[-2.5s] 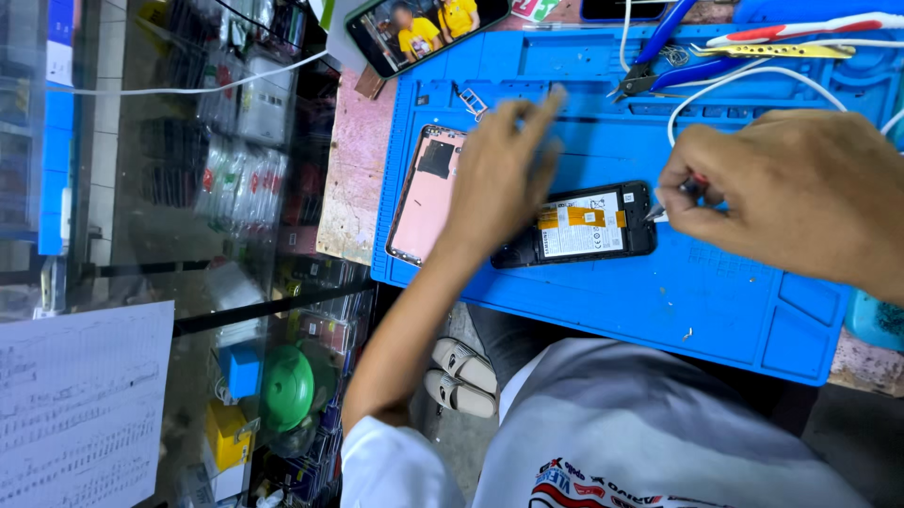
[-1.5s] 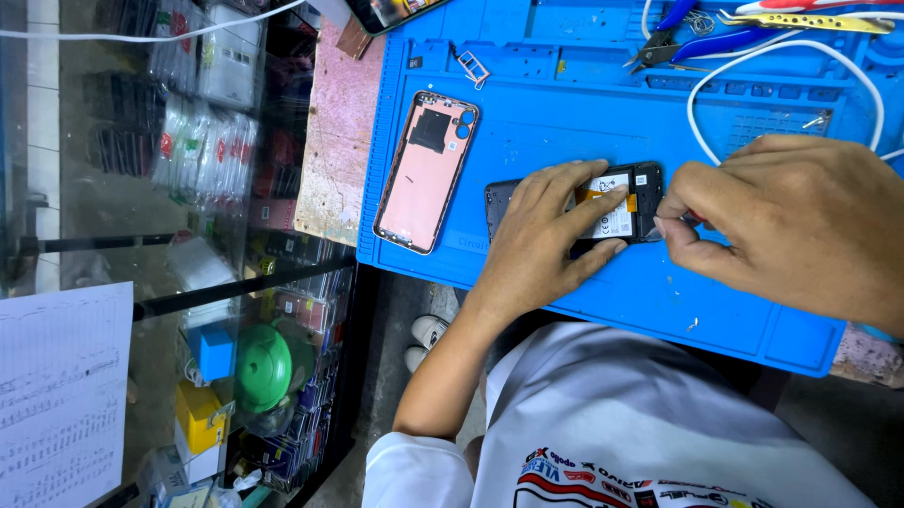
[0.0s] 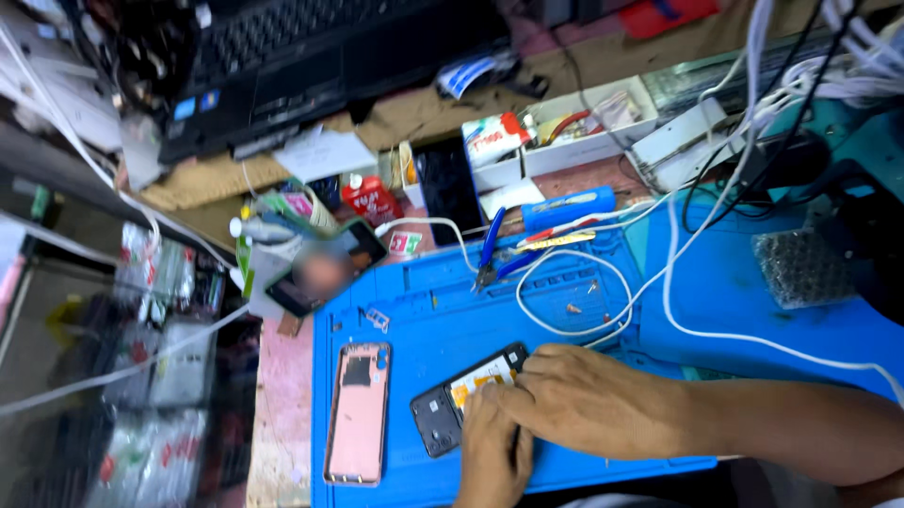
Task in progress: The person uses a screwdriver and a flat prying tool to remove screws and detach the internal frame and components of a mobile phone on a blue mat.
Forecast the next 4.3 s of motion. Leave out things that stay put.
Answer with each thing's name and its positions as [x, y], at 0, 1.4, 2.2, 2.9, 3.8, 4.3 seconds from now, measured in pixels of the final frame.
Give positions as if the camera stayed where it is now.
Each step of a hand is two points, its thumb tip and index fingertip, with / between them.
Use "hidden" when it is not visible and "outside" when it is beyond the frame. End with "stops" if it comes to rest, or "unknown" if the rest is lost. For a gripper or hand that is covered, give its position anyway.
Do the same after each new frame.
opened black smartphone: [470, 398] [472, 408] [490, 400] [479, 398] [490, 392] [479, 394]
red-handled precision screwdriver: hidden hidden hidden [549, 357] [552, 340] [568, 358]
left hand: [534, 416]/[527, 395] [545, 419]/[521, 414] [564, 413]/[542, 403] [547, 419]/[518, 378] [466, 325]/[459, 322] [525, 421]/[518, 384]
right hand: [543, 421]/[508, 392] [540, 421]/[525, 394] [541, 372]/[517, 367] [531, 370]/[521, 347] [538, 352]/[526, 317] [552, 371]/[557, 342]

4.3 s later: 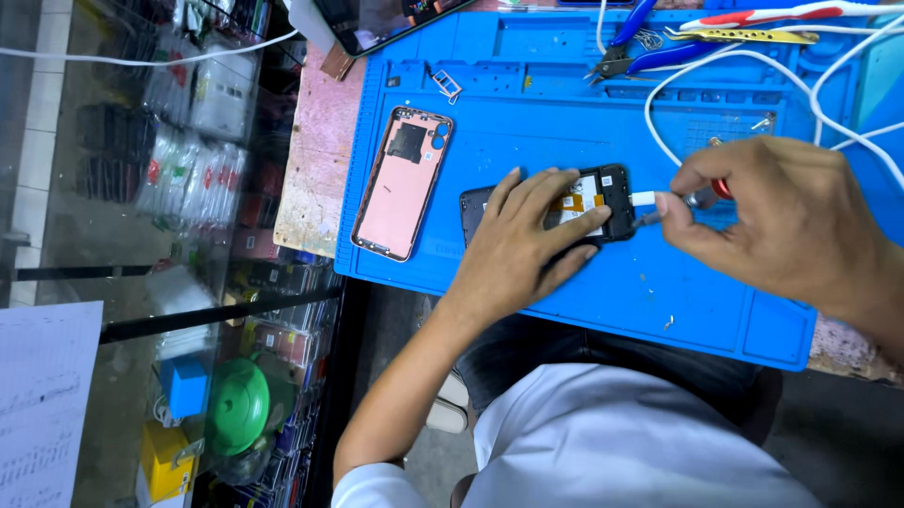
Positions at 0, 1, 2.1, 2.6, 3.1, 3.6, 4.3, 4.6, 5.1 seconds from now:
opened black smartphone: [551, 210] [549, 209] [534, 219] [534, 219] [534, 219] [545, 211] [552, 227] [572, 212] [618, 239]
red-handled precision screwdriver: [701, 196] hidden hidden hidden [655, 215] [675, 224] [718, 184] [743, 160] [659, 114]
left hand: [593, 257]/[605, 214] [606, 256]/[607, 209] [654, 330]/[655, 313] [332, 295]/[323, 292] [559, 275]/[550, 240] [628, 252]/[622, 241] [489, 86]/[484, 82] [555, 238]/[568, 150] [624, 282]/[623, 183]
right hand: [664, 209]/[699, 170] [639, 244]/[642, 202] [631, 246]/[635, 219] [635, 238]/[643, 209] [654, 230]/[635, 193] [678, 235]/[691, 218] [701, 193]/[723, 169] [716, 164]/[733, 140] [619, 123]/[658, 87]

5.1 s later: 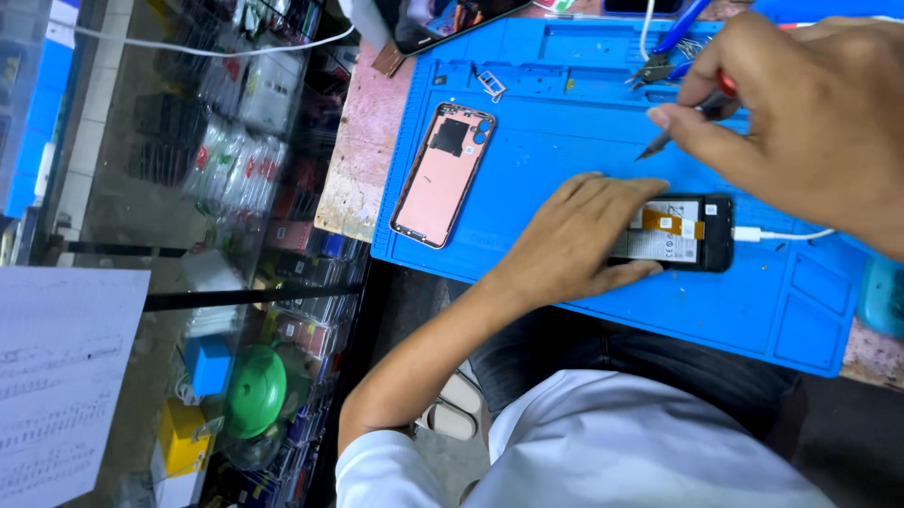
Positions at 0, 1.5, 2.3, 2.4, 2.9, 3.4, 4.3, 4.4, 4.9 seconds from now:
opened black smartphone: [650, 231] [645, 232] [632, 233] [630, 235] [624, 228] [621, 233] stops
red-handled precision screwdriver: [702, 109] [637, 156] [628, 158] [627, 158] [622, 159] [608, 166] stops
left hand: [653, 273]/[659, 177] [591, 275]/[524, 172] [608, 203]/[603, 175] [611, 200]/[608, 178] [573, 218]/[551, 171] [555, 207]/[546, 176] [563, 219]/[559, 183] [568, 219]/[562, 191] [565, 222]/[560, 212]
right hand: [663, 116]/[702, 84] [617, 166]/[635, 150] [600, 195]/[594, 158] [602, 200]/[598, 161] [600, 176]/[608, 138] [595, 179]/[593, 141] [595, 192]/[611, 148] [593, 193]/[611, 148] [596, 182]/[614, 146]

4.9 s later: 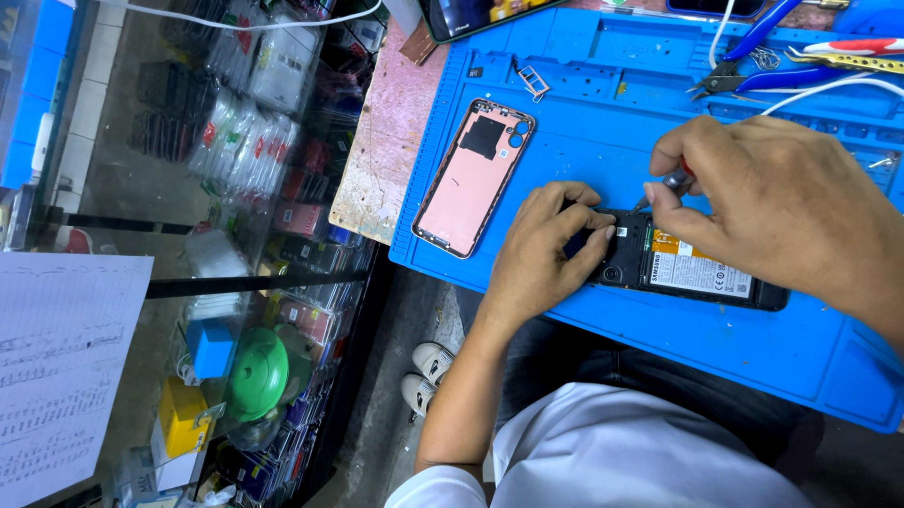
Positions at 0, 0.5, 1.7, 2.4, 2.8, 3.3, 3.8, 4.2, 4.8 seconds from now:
red-handled precision screwdriver: [672, 183] [665, 187] hidden hidden hidden [632, 206] [667, 185] [717, 106] [726, 120]
left hand: [608, 236]/[603, 225] [610, 236]/[603, 225] [635, 225]/[614, 199] [643, 220]/[616, 212] [638, 223]/[619, 202] [633, 225]/[610, 207] [584, 194]/[591, 160] [599, 166]/[596, 153] [596, 149]/[598, 100]
right hand: [651, 199]/[678, 161] [640, 210]/[652, 170] [623, 219]/[628, 186] [638, 225]/[649, 189] [633, 212]/[642, 172] [622, 227]/[628, 174] [644, 201]/[649, 151] [682, 118]/[723, 49] [691, 123]/[725, 95]

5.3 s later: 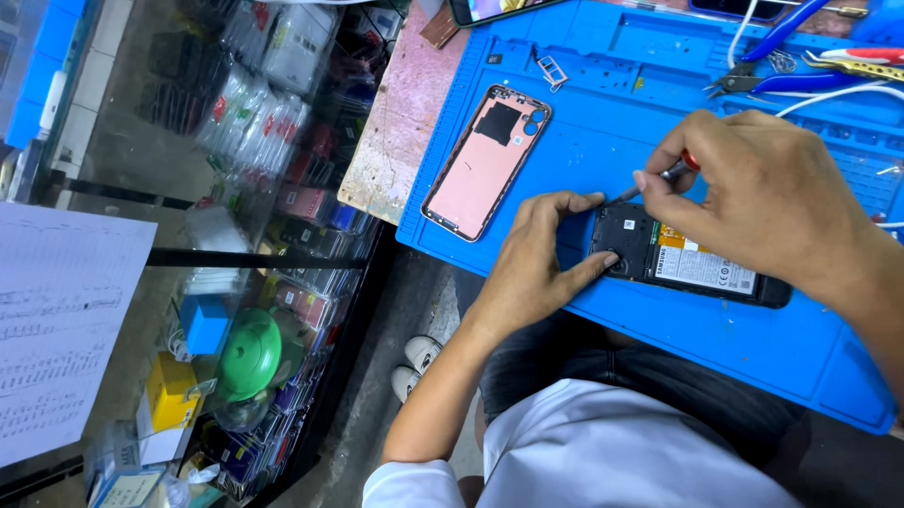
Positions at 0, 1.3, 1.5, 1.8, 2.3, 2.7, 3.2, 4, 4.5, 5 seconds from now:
opened black smartphone: [686, 257] [679, 261] [679, 261] [679, 261] [679, 261] [679, 261] [673, 262] [644, 268] [670, 270] [670, 270]
red-handled precision screwdriver: [667, 174] hidden hidden [634, 181] [638, 176] [636, 183] [627, 184] hidden hidden [640, 189]
left hand: [612, 262]/[584, 198] [566, 193]/[572, 146] [558, 193]/[569, 148] [565, 194]/[575, 155] [570, 197]/[578, 159] [572, 199]/[583, 160] [579, 220]/[608, 189] [618, 221]/[601, 191] [579, 204]/[597, 163] [581, 205]/[596, 164]
right hand: [642, 186]/[670, 165] [603, 190]/[593, 149] [613, 187]/[607, 147] [614, 181]/[613, 145] [619, 178]/[622, 142] [612, 185]/[615, 148] [600, 197]/[608, 166] [606, 212]/[607, 162] [625, 202]/[616, 147] [620, 199]/[620, 145]

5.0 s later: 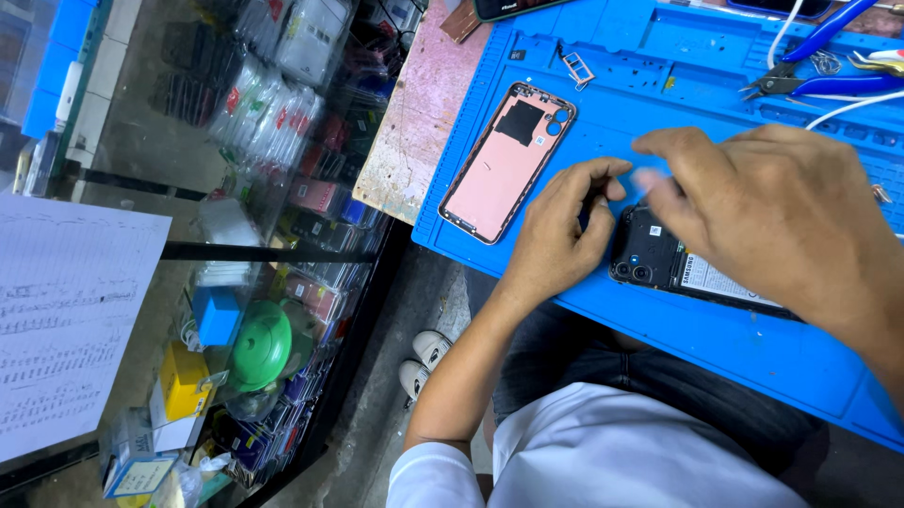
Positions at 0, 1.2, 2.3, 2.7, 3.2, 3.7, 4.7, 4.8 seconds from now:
opened black smartphone: [699, 272] [726, 265] [700, 283] [702, 284] [699, 283] [693, 279] [690, 273] [689, 273]
red-handled precision screwdriver: [667, 188] [694, 160] [669, 204] [669, 202] hidden hidden [664, 202] [663, 206]
left hand: [601, 203]/[619, 161] [626, 210]/[640, 173] [632, 286]/[579, 186] [634, 290]/[580, 187] [637, 287]/[583, 185] [635, 284]/[581, 183] [633, 282]/[627, 212] [635, 281]/[629, 213]
right hand: [645, 198]/[647, 142] [675, 178]/[682, 128] [650, 219]/[677, 199] [649, 216]/[676, 199] [646, 232]/[668, 205] [636, 222]/[658, 198] [641, 219]/[663, 204] [641, 222]/[663, 206]

